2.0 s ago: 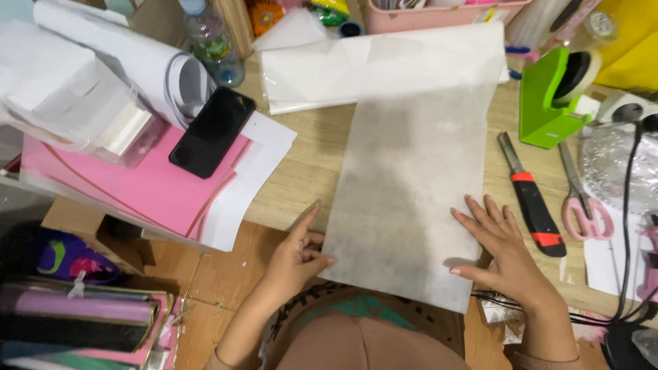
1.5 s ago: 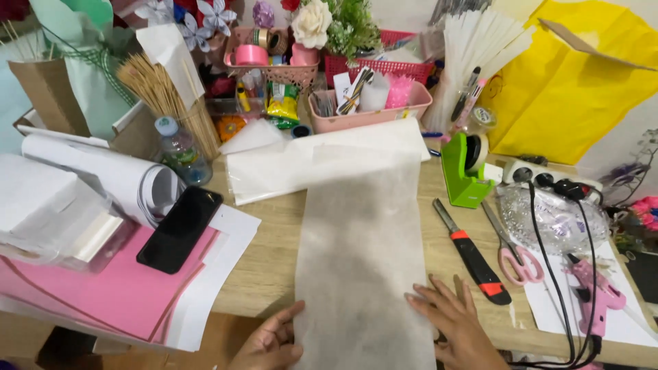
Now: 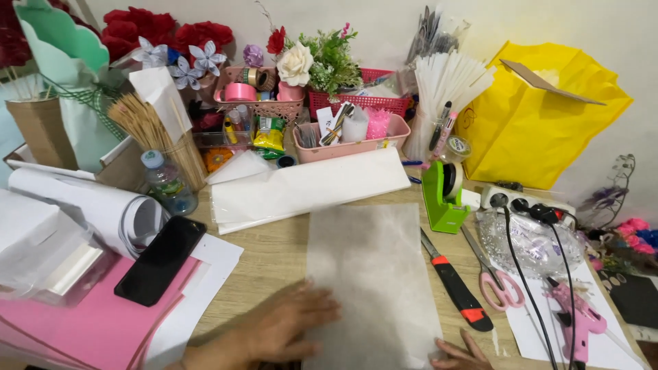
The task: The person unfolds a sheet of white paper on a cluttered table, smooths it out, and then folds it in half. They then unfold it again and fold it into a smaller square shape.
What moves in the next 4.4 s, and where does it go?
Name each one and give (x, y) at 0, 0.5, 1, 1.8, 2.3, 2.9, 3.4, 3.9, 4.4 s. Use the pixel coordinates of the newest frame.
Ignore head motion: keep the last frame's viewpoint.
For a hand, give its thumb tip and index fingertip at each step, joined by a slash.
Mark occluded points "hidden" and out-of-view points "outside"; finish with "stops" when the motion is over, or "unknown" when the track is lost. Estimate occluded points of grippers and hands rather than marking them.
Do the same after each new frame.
translucent white paper sheet: (370, 291) (365, 301) (365, 303) (368, 306) (367, 304) (367, 305) (364, 310) (362, 319) (373, 324)
left hand: (318, 333)/(338, 312) (310, 365)/(330, 351) (306, 364)/(327, 354) (306, 368)/(329, 353) (305, 363)/(329, 352) (304, 356)/(329, 353) outside/(328, 353) (302, 352)/(326, 348) (313, 346)/(323, 349)
right hand: outside outside/(432, 369) (410, 235)/(417, 212) (420, 235)/(430, 206) (413, 247)/(410, 237) (414, 256)/(414, 227) (458, 365)/(422, 327) outside (450, 326)/(444, 325)

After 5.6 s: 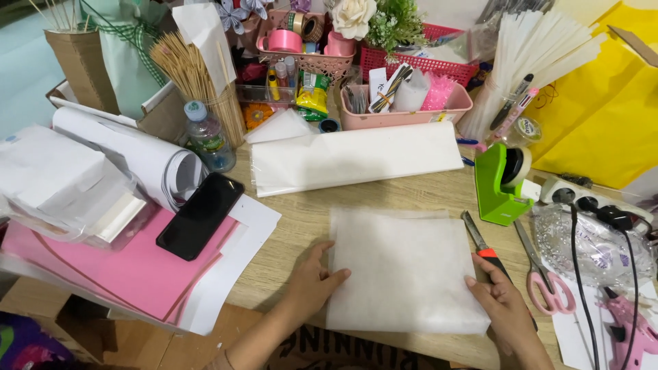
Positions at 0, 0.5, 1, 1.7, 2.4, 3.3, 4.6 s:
left hand: (348, 271)/(333, 243) (330, 252)/(328, 237) (337, 246)/(335, 232) (336, 249)/(328, 226) (340, 224)/(331, 212) (338, 214)/(330, 216) (330, 216)/(334, 209)
right hand: (469, 281)/(472, 257) (465, 272)/(466, 244) (473, 278)/(475, 245) (477, 288)/(476, 251) (474, 289)/(474, 251) (469, 288)/(473, 246) (465, 265)/(472, 226)

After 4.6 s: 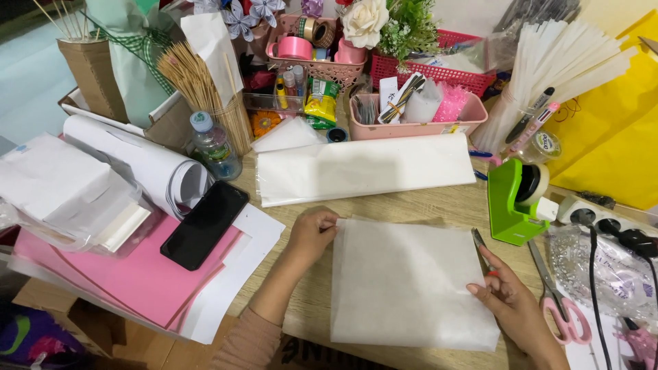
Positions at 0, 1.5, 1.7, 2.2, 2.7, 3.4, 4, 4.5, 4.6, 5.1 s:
left hand: (334, 229)/(339, 222) (354, 236)/(359, 212) (349, 236)/(352, 208) (348, 237)/(347, 209) (342, 232)/(344, 211) (337, 237)/(337, 219) stops
right hand: (473, 288)/(482, 247) (475, 290)/(486, 251) (472, 290)/(483, 249) (468, 292)/(480, 249) (466, 291)/(477, 248) (463, 277)/(476, 243) (465, 280)/(479, 244) stops

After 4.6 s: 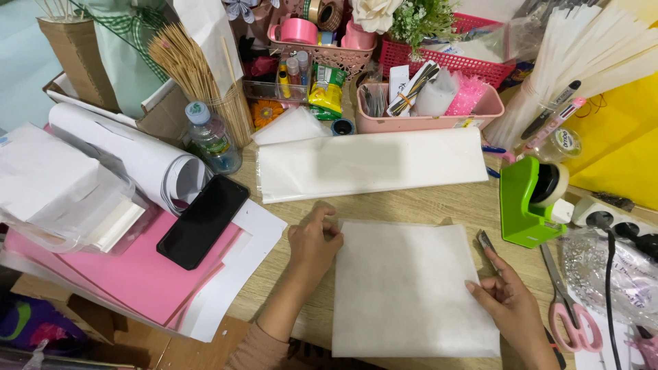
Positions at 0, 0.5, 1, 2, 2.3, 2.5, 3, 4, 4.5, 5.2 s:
left hand: (340, 238)/(336, 216) (341, 234)/(336, 216) (337, 233)/(337, 212) (347, 237)/(344, 219) (352, 234)/(347, 210) (357, 235)/(354, 210) (363, 236)/(363, 222) (346, 232)/(347, 219) (347, 226)/(332, 232) (340, 227)/(333, 235)

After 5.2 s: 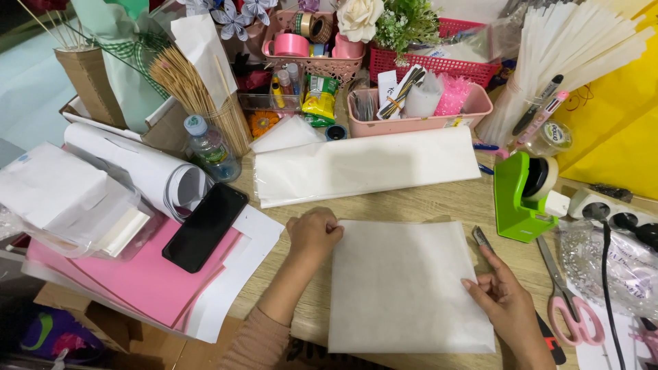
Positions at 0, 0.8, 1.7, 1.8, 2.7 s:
right hand: (467, 286)/(483, 247) (454, 260)/(457, 229) (344, 224)/(345, 223) stops

